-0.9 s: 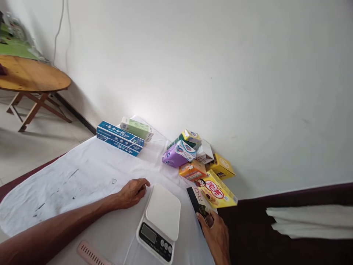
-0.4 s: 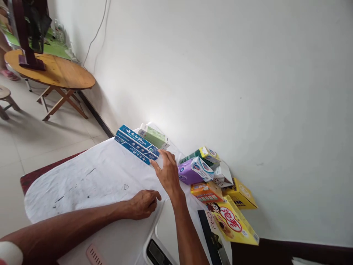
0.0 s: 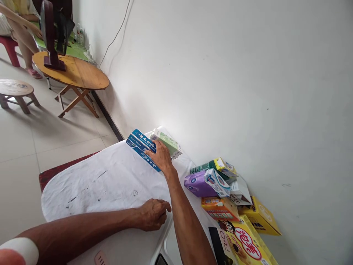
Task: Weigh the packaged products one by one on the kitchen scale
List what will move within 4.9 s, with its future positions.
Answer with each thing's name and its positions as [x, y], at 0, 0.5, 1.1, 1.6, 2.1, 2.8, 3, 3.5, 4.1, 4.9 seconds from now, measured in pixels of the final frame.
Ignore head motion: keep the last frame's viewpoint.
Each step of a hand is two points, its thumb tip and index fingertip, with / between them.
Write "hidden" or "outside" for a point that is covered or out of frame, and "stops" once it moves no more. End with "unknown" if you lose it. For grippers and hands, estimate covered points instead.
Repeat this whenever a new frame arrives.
blue toothpaste box: [147, 143] [199, 222] [196, 263] [193, 251] [242, 260] outside stops
blue toothpaste box: [143, 155] [143, 155] [143, 155] [143, 155] [143, 155] [143, 155] [143, 155] [142, 149] [185, 182] [194, 254]
left hand: [163, 217]/[169, 217] [164, 208]/[170, 207] [170, 205]/[171, 201] [169, 208]/[173, 203] [171, 211]/[162, 217] [165, 211]/[164, 219] [163, 214]/[166, 221] unknown
right hand: [145, 151]/[150, 143] [197, 220]/[205, 209] outside/[220, 252] outside/[210, 256] outside [219, 231]/[226, 220] [173, 179]/[175, 168] [142, 156]/[147, 150] [182, 194]/[192, 185] outside/[208, 250]

